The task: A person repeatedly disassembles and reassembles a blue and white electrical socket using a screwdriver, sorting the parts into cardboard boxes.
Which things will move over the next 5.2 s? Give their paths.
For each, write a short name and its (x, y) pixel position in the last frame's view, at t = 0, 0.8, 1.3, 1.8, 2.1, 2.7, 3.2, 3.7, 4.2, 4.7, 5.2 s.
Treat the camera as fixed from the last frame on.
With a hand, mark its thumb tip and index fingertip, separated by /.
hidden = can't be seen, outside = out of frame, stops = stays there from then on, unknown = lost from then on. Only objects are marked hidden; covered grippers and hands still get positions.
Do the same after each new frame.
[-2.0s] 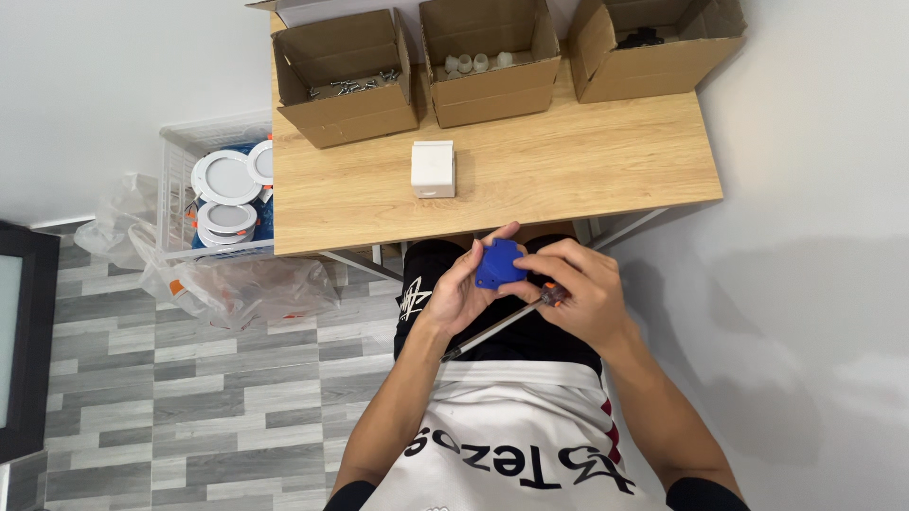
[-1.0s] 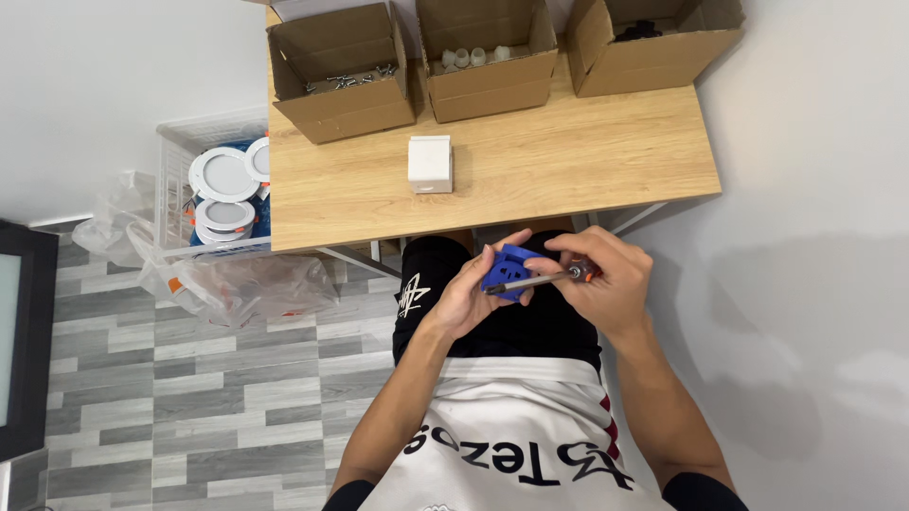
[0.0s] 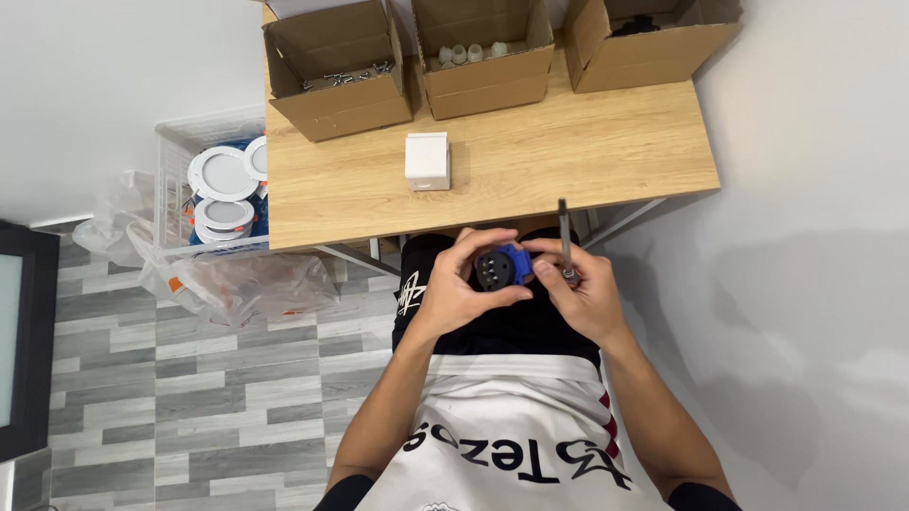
blue socket insert with flip lid: (503, 267) (505, 250) (460, 225) (346, 87) outside outside hidden hidden hidden hidden hidden
white socket housing: (428, 160) (428, 160) (428, 160) (428, 160) (428, 160) (428, 160) (427, 157) (451, 175) (489, 199) (489, 198) (487, 205)
orange-handled screwdriver: (567, 253) (582, 243) (552, 168) (554, 138) stops
left hand: (531, 300)/(515, 232) (510, 269)/(505, 224) (489, 243)/(470, 197) (327, 19)/(365, 68) outside outside (452, 194)/(424, 127) (464, 208)/(443, 151) (497, 249)/(456, 157) (482, 235)/(473, 175) (478, 224)/(476, 167)
right hand: (538, 259)/(529, 245) (526, 257)/(524, 236) (553, 182)/(553, 175) (549, 142)/(548, 138) (549, 146)/(549, 141) (551, 146)/(549, 140) (550, 153)/(548, 144) (529, 167)/(534, 146) (504, 225)/(502, 160) (498, 241)/(501, 151) (496, 241)/(492, 182)

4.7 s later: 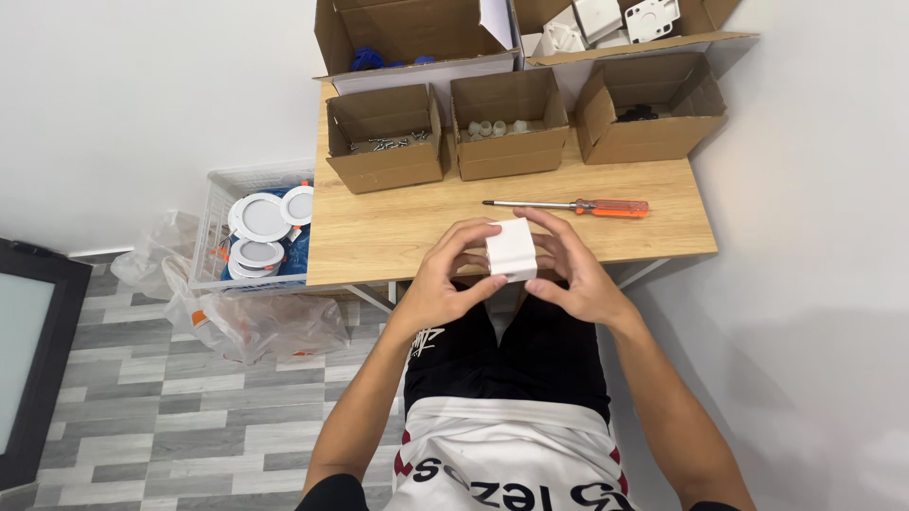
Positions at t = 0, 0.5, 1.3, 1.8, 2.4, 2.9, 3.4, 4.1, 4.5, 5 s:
white socket housing: (511, 250) (508, 256) (509, 257) (515, 254) (517, 259) (504, 245) (494, 227) (625, 1) outside outside
left hand: (504, 281)/(499, 229) (501, 271)/(501, 223) (503, 280)/(493, 222) (515, 287)/(506, 232) (505, 289)/(496, 223) (486, 265)/(477, 204) (487, 253)/(472, 218) (482, 231)/(482, 215) stops
right hand: (518, 287)/(524, 210) (516, 288)/(515, 236) (508, 289)/(512, 230) (519, 284)/(518, 216) (516, 290)/(519, 226) (513, 270)/(518, 207) (503, 243)/(497, 195) (629, 34)/(622, 3) (645, 34)/(643, 7) (520, 221)/(517, 206)

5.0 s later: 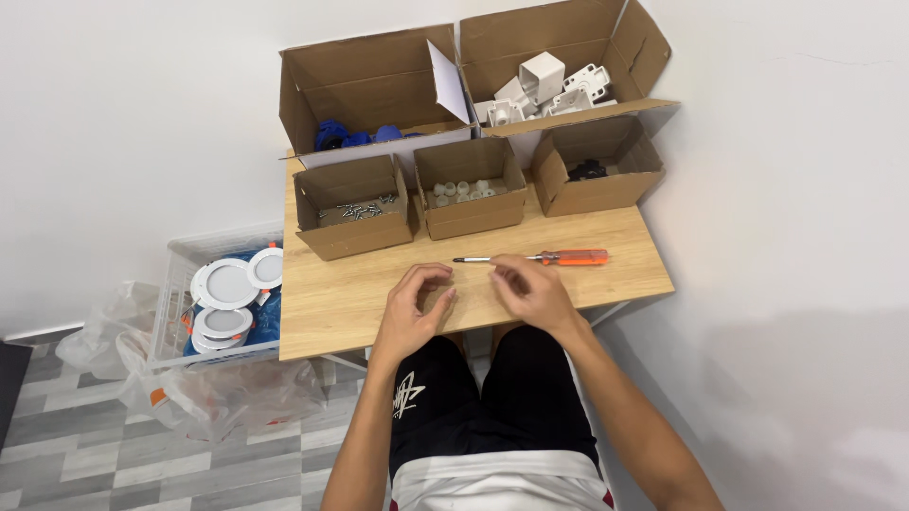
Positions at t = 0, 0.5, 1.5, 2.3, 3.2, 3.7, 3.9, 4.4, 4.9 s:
blue and white electrical socket: hidden hidden hidden hidden (286, 266) (233, 247) (257, 250) (448, 281) (456, 278)
left hand: (454, 291)/(451, 276) (456, 294)/(455, 283) (262, 321)/(253, 311) (358, 223)/(353, 198) (316, 274)/(287, 258) (245, 255)/(209, 250) (269, 253)/(221, 236) (459, 310)/(436, 256) (469, 299)/(454, 264)
right hand: (492, 279)/(488, 265) (485, 284)/(480, 281) (489, 282)/(490, 286) (482, 272)/(478, 269) (490, 273)/(492, 279) (508, 274)/(509, 275) (506, 273)/(508, 274) (488, 271)/(486, 265) (461, 271)/(459, 268)

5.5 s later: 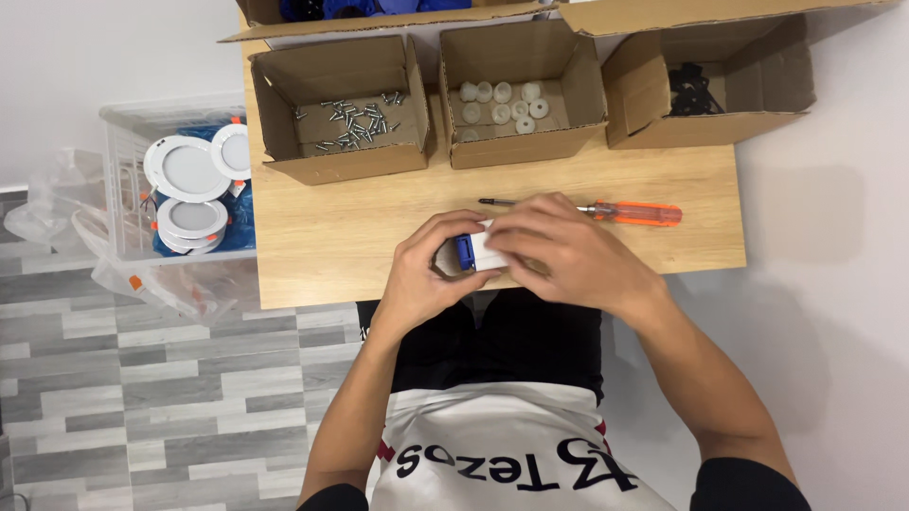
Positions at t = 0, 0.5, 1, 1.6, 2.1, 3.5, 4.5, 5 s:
orange-handled screwdriver: (582, 209) (582, 209) (582, 209) (582, 209) (582, 209) (582, 209) (583, 212) (622, 228)
blue and white electrical socket: (483, 250) (485, 250) (486, 249) (489, 245) (485, 250) (491, 246) (456, 229) (451, 225)
white threaded plastic cap: hidden hidden (506, 249) (506, 245) (507, 245) (533, 222) (540, 89) (540, 89)
left hand: (499, 272)/(486, 227) (497, 271)/(485, 227) (499, 268)/(487, 227) (501, 265)/(484, 225) (499, 270)/(487, 227) (497, 272)/(488, 227) (465, 260)/(457, 223) (466, 258)/(441, 220)
right hand: (499, 255)/(487, 247) (509, 261)/(481, 248) (497, 254)/(491, 233) (492, 258)/(484, 225) (497, 258)/(495, 239) (522, 236)/(518, 217) (607, 230)/(619, 194) (665, 243)/(686, 233)

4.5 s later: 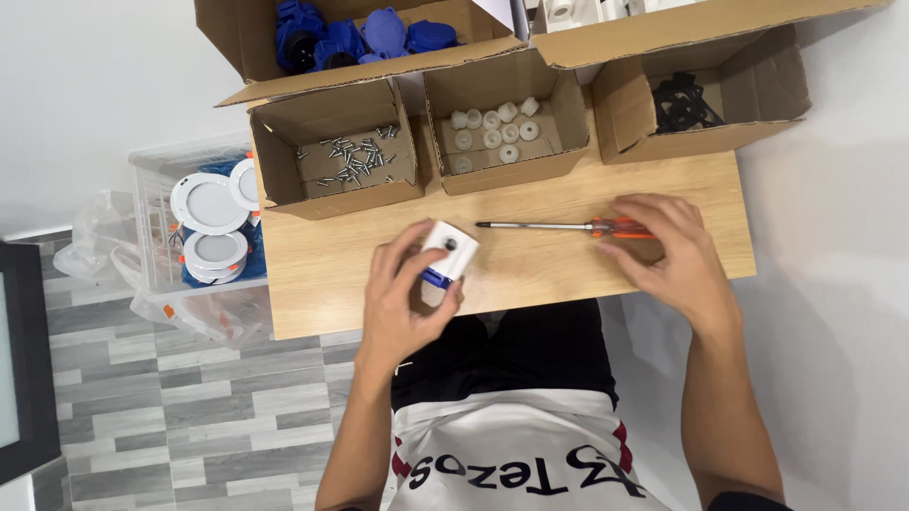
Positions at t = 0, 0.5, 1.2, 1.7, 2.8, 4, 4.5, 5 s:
orange-handled screwdriver: (577, 227) (619, 240) (596, 268) (592, 268) (592, 262) (596, 266) (597, 272) (597, 277)
left hand: (458, 283)/(448, 249) (462, 280)/(433, 245) (480, 276)/(439, 264) stops
right hand: (601, 245)/(610, 208) (663, 254)/(683, 243) (658, 262)/(665, 261) (646, 261)/(644, 258) (635, 277)/(653, 246) (651, 278)/(663, 265) (648, 278)/(648, 264) (659, 257)/(636, 267)

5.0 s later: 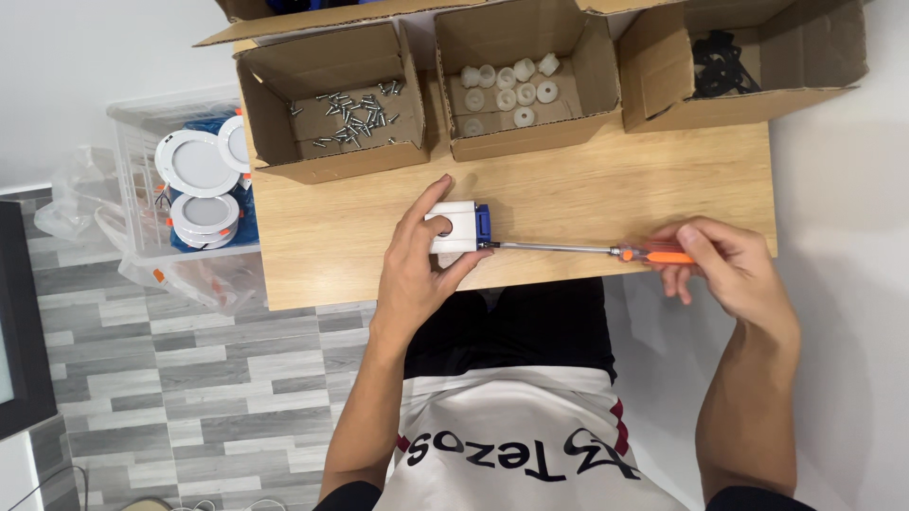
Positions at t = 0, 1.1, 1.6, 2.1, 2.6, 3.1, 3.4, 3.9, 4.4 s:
orange-handled screwdriver: (614, 251) (621, 242) (628, 243) (631, 234) (632, 234) (645, 230) (636, 237) (627, 239) (624, 249)
small metal screw: hidden (492, 243) (490, 245) (446, 195) hidden hidden hidden hidden hidden
left hand: (489, 250)/(446, 236) (490, 251)/(447, 235) (492, 254)/(455, 218) (452, 196)/(438, 188) (487, 258)/(473, 186) (490, 247)/(488, 215) (505, 254)/(492, 221) (502, 256)/(491, 224) (503, 263)/(496, 229)
right hand: (683, 231)/(655, 242) (670, 260)/(682, 253) (680, 264)/(696, 255) (689, 262)/(705, 253) (713, 251)/(718, 232) (743, 235)/(734, 227) (728, 235)/(719, 230) (715, 235)/(708, 229) (695, 232)/(687, 257)

